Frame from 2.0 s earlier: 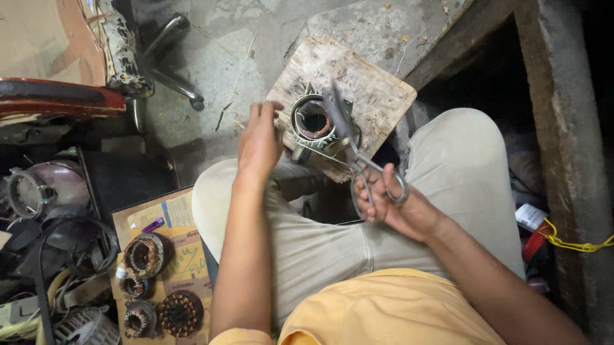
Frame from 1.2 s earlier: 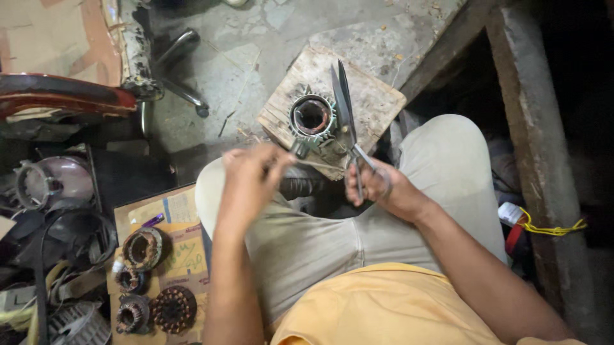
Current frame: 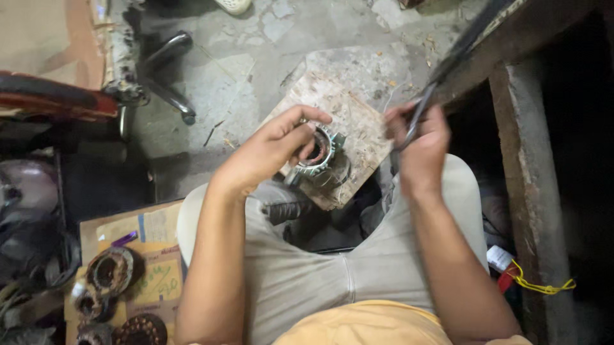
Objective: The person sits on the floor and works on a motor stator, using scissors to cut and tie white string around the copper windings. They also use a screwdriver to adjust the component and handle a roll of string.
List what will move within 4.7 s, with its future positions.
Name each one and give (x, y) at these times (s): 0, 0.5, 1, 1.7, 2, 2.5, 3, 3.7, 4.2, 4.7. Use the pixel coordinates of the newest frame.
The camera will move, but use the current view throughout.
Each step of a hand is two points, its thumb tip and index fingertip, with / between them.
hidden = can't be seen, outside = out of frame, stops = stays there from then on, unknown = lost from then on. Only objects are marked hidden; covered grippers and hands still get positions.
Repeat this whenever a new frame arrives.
large metal scissors: (439, 77) (399, 70) (381, 76) (360, 103) (347, 112) (331, 87) stops
thin copper wire with white sleeve: (324, 152) (340, 111) (336, 126) (343, 136) (339, 120) (339, 123) (343, 129) (346, 134) (340, 134) (336, 138)
left hand: (310, 136)/(327, 128) (324, 128)/(340, 122) (329, 131)/(332, 119) (327, 133)/(329, 126) (327, 130)/(333, 125) (326, 127)/(334, 129) (329, 126)/(331, 117) (333, 130)/(333, 119) (328, 125)/(333, 114) (330, 133)/(337, 120)
right hand: (390, 115)/(404, 112) (354, 121)/(371, 113) (349, 128)/(360, 123) (362, 136)/(368, 135) (361, 146)/(363, 129) (341, 129)/(349, 122) (339, 137)/(346, 127) (347, 131)/(356, 124) (347, 137)/(350, 130) (345, 144)/(347, 136)

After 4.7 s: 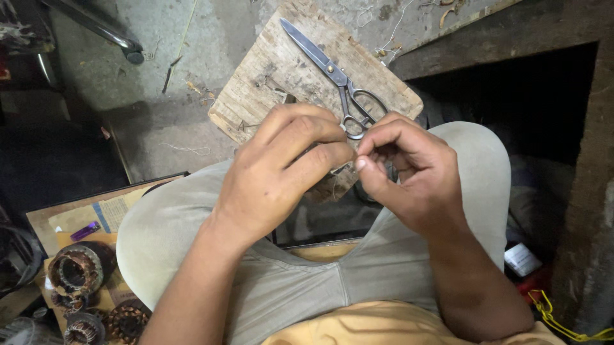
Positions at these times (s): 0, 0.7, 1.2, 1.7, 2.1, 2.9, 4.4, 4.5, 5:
thin copper wire with white sleeve: (343, 167) (362, 149) (349, 149) (358, 146) (352, 146) (368, 147) (358, 141) (357, 139) (353, 141)
left hand: (335, 171)/(346, 150) (337, 160)/(339, 143) (333, 171)/(343, 147) (326, 159)/(337, 145) (329, 164)/(338, 143) (344, 159)/(352, 145) (333, 150)/(331, 139) (333, 148)/(329, 136) (328, 150)/(322, 139)
right hand: (357, 163)/(361, 152) (370, 150)/(380, 142) (357, 150)/(364, 145) (379, 151)/(386, 141) (359, 148)/(386, 123) (371, 150)/(393, 136) (381, 130)/(397, 104) (381, 130)/(401, 99) (387, 123)/(400, 96)

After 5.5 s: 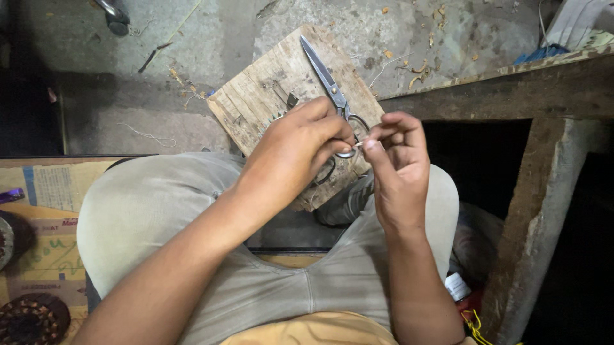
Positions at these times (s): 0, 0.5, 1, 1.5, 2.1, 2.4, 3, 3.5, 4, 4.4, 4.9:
large metal scissors: (337, 96) (337, 96) (337, 96) (337, 96) (337, 96) (337, 96) (351, 89) (358, 103) (336, 204) (310, 211) (290, 202)
left hand: (348, 149)/(345, 135) (349, 145)/(347, 136) (257, 97)/(239, 84) (34, 270)/(10, 270) (265, 128)/(272, 123) (276, 137)/(273, 132) (282, 134)/(271, 130) (286, 131)/(290, 127) (291, 133)/(292, 124) stops
right hand: (369, 143)/(385, 118) (368, 139)/(365, 121) (440, 147)/(435, 162) (325, 134)/(322, 136) (339, 236)/(334, 210) (365, 170)/(371, 154) (354, 137)/(369, 114) (368, 135)/(359, 131) (391, 240)/(338, 254) (353, 248)/(313, 261) (303, 248)/(282, 249)

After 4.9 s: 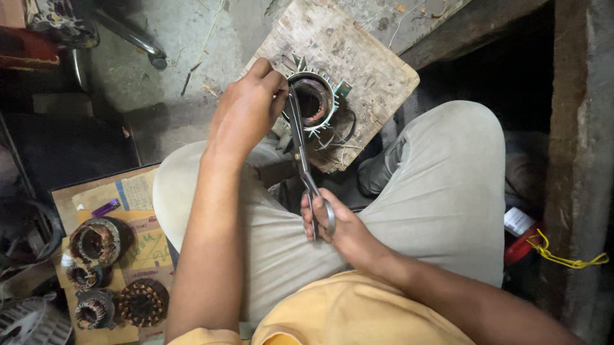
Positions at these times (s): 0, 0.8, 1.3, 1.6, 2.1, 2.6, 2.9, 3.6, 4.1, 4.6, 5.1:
large metal scissors: (301, 161) (303, 156) (301, 153) (302, 152) (298, 145) (335, 137) (387, 106) (353, 106) (361, 97) (345, 120) (320, 196)
white string: hidden hidden hidden hidden hidden hidden hidden hidden (260, 156) (239, 210) (182, 268)
left hand: (284, 94)/(280, 89) (282, 100)/(276, 92) (280, 99)/(273, 91) (277, 99)/(271, 92) (278, 100)/(272, 92) (281, 106)/(270, 94) (296, 141)/(304, 111) (301, 139)/(300, 130) (235, 156)/(230, 153) (200, 265)/(194, 255) (167, 261)/(150, 252)
right hand: (318, 197)/(304, 206) (307, 188)/(305, 206) (303, 182)/(305, 206) (304, 179)/(306, 204) (311, 163)/(299, 196) (343, 179)/(333, 196) (382, 142)/(372, 154) (352, 146)/(360, 155) (359, 149)/(367, 161) (348, 186)/(355, 185) (339, 268)/(338, 247)

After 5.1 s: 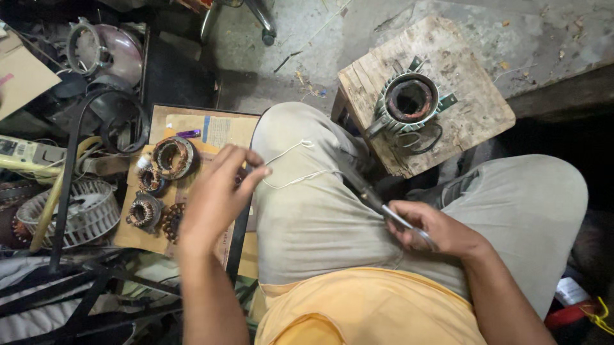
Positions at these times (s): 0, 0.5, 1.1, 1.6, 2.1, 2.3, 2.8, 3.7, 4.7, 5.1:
large metal scissors: (372, 199) (356, 199) (371, 208) (369, 215) (371, 219) (372, 220) (445, 175) (457, 75) (440, 71) (440, 71)
white string: (278, 185) (293, 180) (291, 155) (307, 160) (336, 191) (338, 194) (301, 174) (338, 163) (447, 145) (488, 170)
left hand: (271, 174)/(260, 162) (288, 160)/(289, 149) (284, 155)/(301, 141) (304, 174)/(318, 143) (336, 204)/(356, 181) (339, 206)/(358, 181) (282, 163)/(289, 110) (406, 112)/(409, 77) (409, 140)/(411, 156) (418, 153)/(411, 161)
right hand: (399, 244)/(395, 233) (381, 240)/(380, 235) (426, 252)/(399, 245) (424, 262)/(399, 250) (439, 268)/(387, 246) (441, 269)/(389, 245) (512, 240)/(442, 225) (450, 120)/(467, 107) (487, 153)/(482, 160) outside

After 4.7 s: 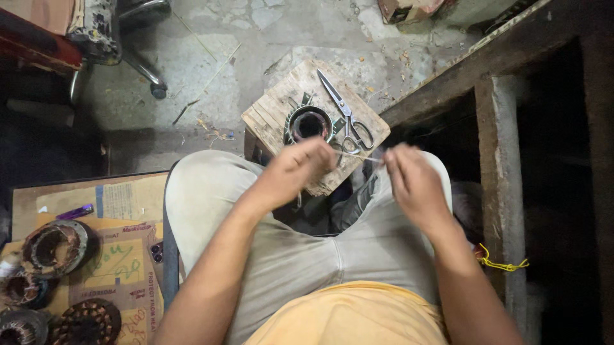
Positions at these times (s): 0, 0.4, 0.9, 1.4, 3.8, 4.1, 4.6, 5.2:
white string: (359, 157) (392, 171) (391, 169) (476, 211) (319, 194) (285, 171) (261, 172) (272, 164)
left hand: (330, 160)/(335, 172) (339, 168)/(335, 176) (334, 166)/(337, 176) (345, 221)/(353, 198) (184, 112)/(143, 71) (413, 198)/(415, 167) (363, 163)/(365, 163) (384, 174)/(375, 174)
right hand: (388, 158)/(386, 164) (520, 186)/(493, 220) (599, 230)/(550, 224) outside/(602, 278) (432, 166)/(414, 151) (466, 161)/(427, 150) (395, 172)/(390, 181) (416, 176)/(387, 185)

